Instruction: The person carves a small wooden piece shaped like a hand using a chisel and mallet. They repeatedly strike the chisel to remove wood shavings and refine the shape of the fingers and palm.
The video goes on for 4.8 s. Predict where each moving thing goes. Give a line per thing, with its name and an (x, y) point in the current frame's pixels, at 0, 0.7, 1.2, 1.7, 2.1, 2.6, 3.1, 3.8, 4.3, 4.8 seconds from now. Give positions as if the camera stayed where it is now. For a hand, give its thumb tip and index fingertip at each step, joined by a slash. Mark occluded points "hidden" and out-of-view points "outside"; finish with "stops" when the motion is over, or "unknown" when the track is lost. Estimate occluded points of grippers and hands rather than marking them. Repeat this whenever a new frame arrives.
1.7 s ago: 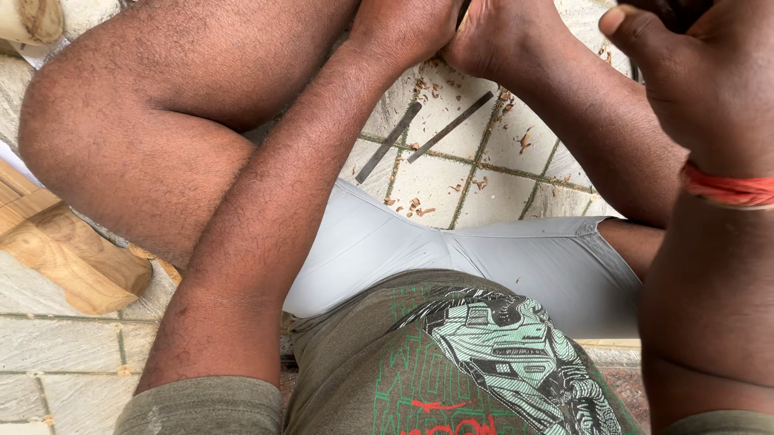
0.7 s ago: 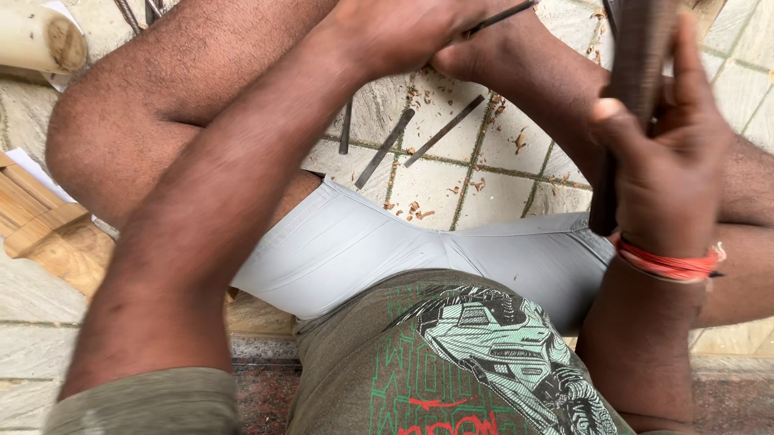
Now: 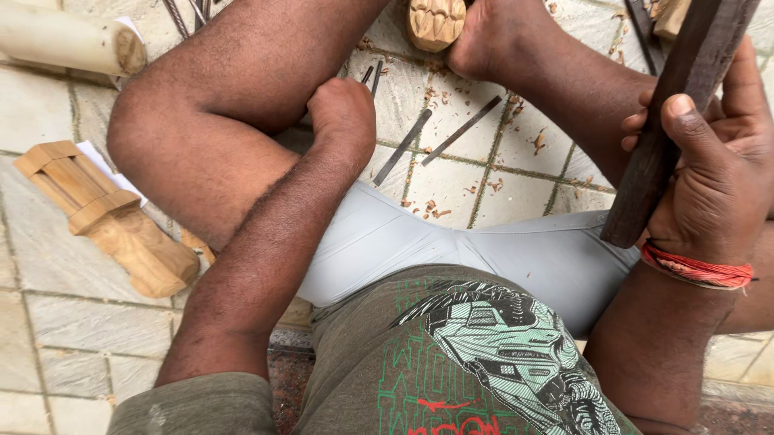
dark wooden mallet: (680, 109) (713, 77) (695, 56) (665, 60) (622, 57) (613, 52) (648, 45) (610, 54) (611, 53) (671, 67)
thin dark chisel: (364, 80) (354, 110) (354, 110) (354, 110) (354, 110) (354, 110) (354, 110) (354, 110) (354, 110) (361, 78)
wide dark flat chisel: (403, 147) (444, 119) (478, 35) (511, 13) (513, 15) (500, 8) (501, 8) (504, 16) (503, 15) (462, 47)
narrow flared chisel: (376, 80) (376, 80) (376, 80) (376, 80) (376, 80) (376, 80) (376, 80) (376, 80) (376, 80) (384, 60)
left hand: (347, 114)/(343, 112) (433, 121)/(437, 97) (595, 24)/(584, 38) outside/(584, 19) outside/(585, 12) outside outside outside outside outside/(443, 14)
right hand: (665, 108)/(718, 48) (681, 109)/(735, 38) (665, 96)/(714, 36) (626, 96)/(706, 39) (581, 108)/(670, 49) (574, 111)/(657, 46) (593, 113)/(697, 48) (569, 105)/(655, 47) (567, 119)/(652, 63) (625, 102)/(717, 46)

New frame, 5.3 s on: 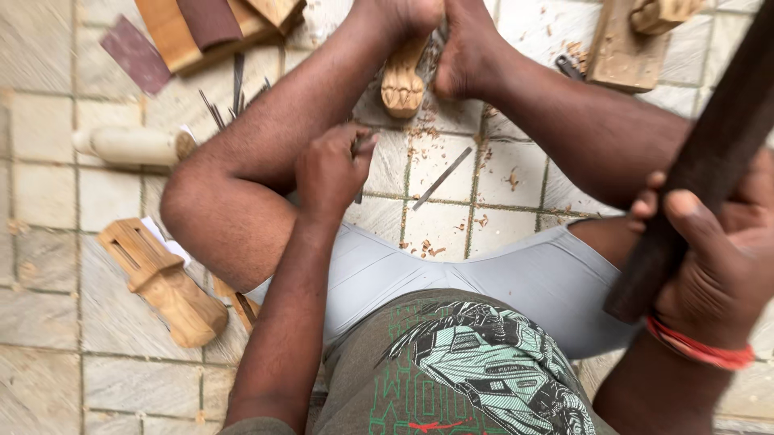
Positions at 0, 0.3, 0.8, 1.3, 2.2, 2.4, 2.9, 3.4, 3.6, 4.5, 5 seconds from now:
dark wooden mallet: (708, 151) (770, 196) (727, 192) (732, 181) (705, 159) (689, 165) (660, 154) (666, 127) (655, 135) (690, 187) hidden
small carved wooden paw: (404, 75) (404, 75) (404, 75) (404, 75) (422, 56) (394, 110) (395, 133) stops
thin dark chisel: (345, 158) (344, 147) (447, 187) (470, 84) stops
wide dark flat chisel: (359, 163) (355, 153) (457, 185) outside (370, 59) (361, 74) (335, 111) (337, 92) (338, 102) (334, 111) hidden
narrow flared chisel: (357, 157) (357, 146) (457, 176) (451, 87) stops
left hand: (368, 143)/(359, 148) (350, 160)/(347, 164) (452, 187)/(446, 178) outside (385, 82)/(376, 67) (401, 143)/(372, 125) (336, 58)/(354, 99) (352, 80)/(333, 78) (354, 80)/(338, 81) (335, 115)/(334, 111) (348, 101)/(340, 92)
right hand: (671, 198)/(704, 155) (724, 235)/(761, 205) (667, 220)/(742, 189) (652, 215)/(767, 186) (635, 209)/(754, 177) (626, 210)/(737, 174) (606, 207)/(697, 175) (617, 185)/(696, 153) (609, 187)/(684, 156) (644, 204)/(669, 188) unknown

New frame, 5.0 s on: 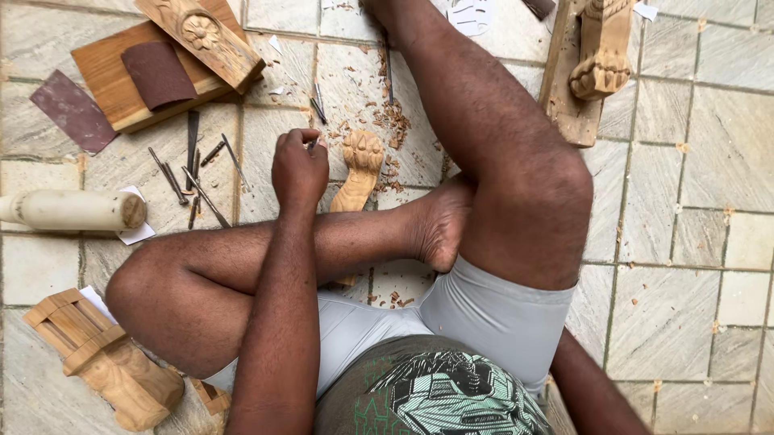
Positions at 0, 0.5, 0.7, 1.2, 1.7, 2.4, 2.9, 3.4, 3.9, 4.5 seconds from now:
small carved wooden paw: (358, 173) (358, 173) (358, 173) (363, 169) (380, 133) (399, 178) stops
slim steel gouge: (235, 162) (235, 162) (235, 162) (235, 162) (235, 162) (235, 162) (235, 162) (235, 162) (235, 162) (282, 221)
long steel gouge: (388, 73) (388, 73) (388, 73) (388, 73) (388, 73) (388, 73) (391, 70) (383, 96) stops
left hand: (318, 145)/(310, 136) (326, 146)/(326, 137) (335, 148)/(331, 138) (370, 197)/(352, 186) (386, 162)/(362, 152) (291, 115)/(292, 114) (378, 84)/(370, 80) (287, 160)/(288, 153) (278, 214)/(260, 215) (287, 212)/(266, 212)

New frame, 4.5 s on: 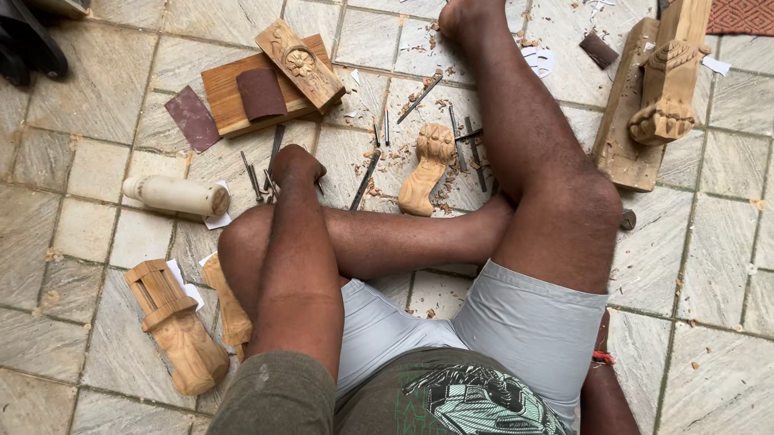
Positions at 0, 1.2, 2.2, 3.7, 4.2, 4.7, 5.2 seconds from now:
dark wooden mallet: (626, 220) (504, 43) (498, 51) (503, 64) (512, 61) (507, 70) (485, 77)
slim steel gouge: (318, 184) (427, 79) (433, 78) (428, 88) (421, 85) (421, 91) (423, 91)
left hand: (323, 174)/(306, 173) (430, 97)/(429, 89) (430, 99)/(433, 93) (432, 106)/(426, 96) (421, 104)/(419, 102) stops
right hand: (556, 298)/(567, 289) (507, 76)/(515, 27) (480, 78)/(494, 57) (492, 91)/(499, 71) (497, 90)/(500, 62) (491, 92)/(501, 74) (494, 96)/(508, 82)

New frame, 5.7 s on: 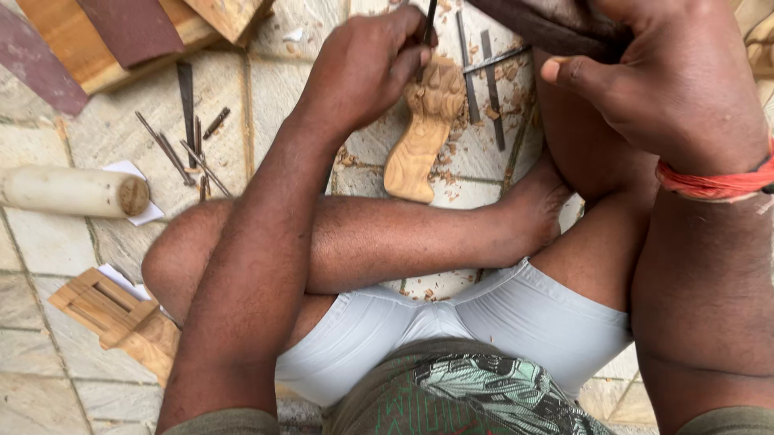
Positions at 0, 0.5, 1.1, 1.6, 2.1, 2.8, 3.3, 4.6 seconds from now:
dark wooden mallet: (556, 24) (603, 21) (586, 22) (591, 26) (610, 26) (561, 27) (551, 30) (638, 37)
slim steel gouge: (427, 34) (426, 32) (432, 34) (435, 35) (430, 32) (432, 37) (432, 35) (351, 55)
left hand: (429, 54)/(422, 45) (430, 39)/(425, 30) (436, 44)/(432, 24) (436, 51)/(430, 33) (427, 56)/(421, 49) (434, 51)/(429, 39) (427, 62)/(422, 50) (381, 55)/(374, 59)
right hand: (566, 71)/(592, 36) (572, 47)/(590, 20) (551, 53)/(567, 24) (552, 56)/(568, 27) (579, 61)/(593, 25) (560, 48)/(578, 21) (556, 57)/(584, 32) (602, 60)/(617, 32)

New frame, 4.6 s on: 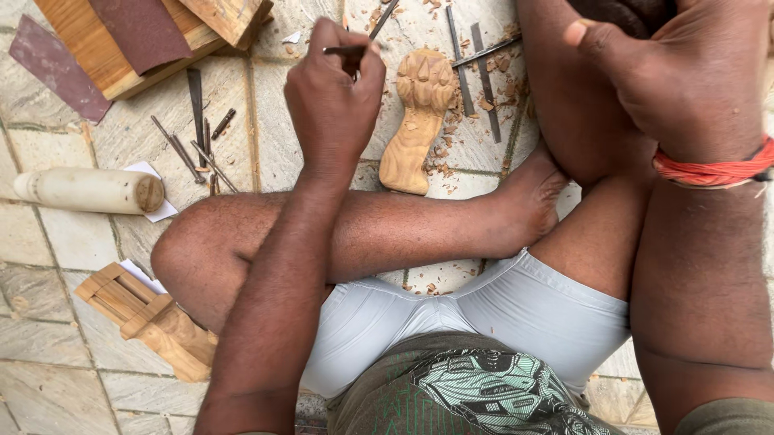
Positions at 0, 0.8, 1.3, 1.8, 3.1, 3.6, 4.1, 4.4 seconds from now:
dark wooden mallet: (629, 14) (569, 33) (489, 64) (537, 21) hidden outside outside outside
flat brownish steel chisel: (486, 83) (486, 83) (486, 83) (486, 83) (486, 83) (486, 83) (510, 134) (520, 168)
slim steel gouge: (347, 52) (393, 84) (385, 76) (377, 68) (318, 71) (319, 96) stops
left hand: (375, 49)/(368, 54) (412, 83)/(397, 79) (410, 95)/(400, 94) (396, 63)/(395, 65) (329, 85)/(316, 80) (501, 121)/(503, 119) (511, 145)/(506, 137) (477, 194)/(483, 180)
right hand: (593, 40)/(607, 11) (553, 68)/(575, 23) (515, 95)/(489, 41) (567, 63)/(577, 10) unknown

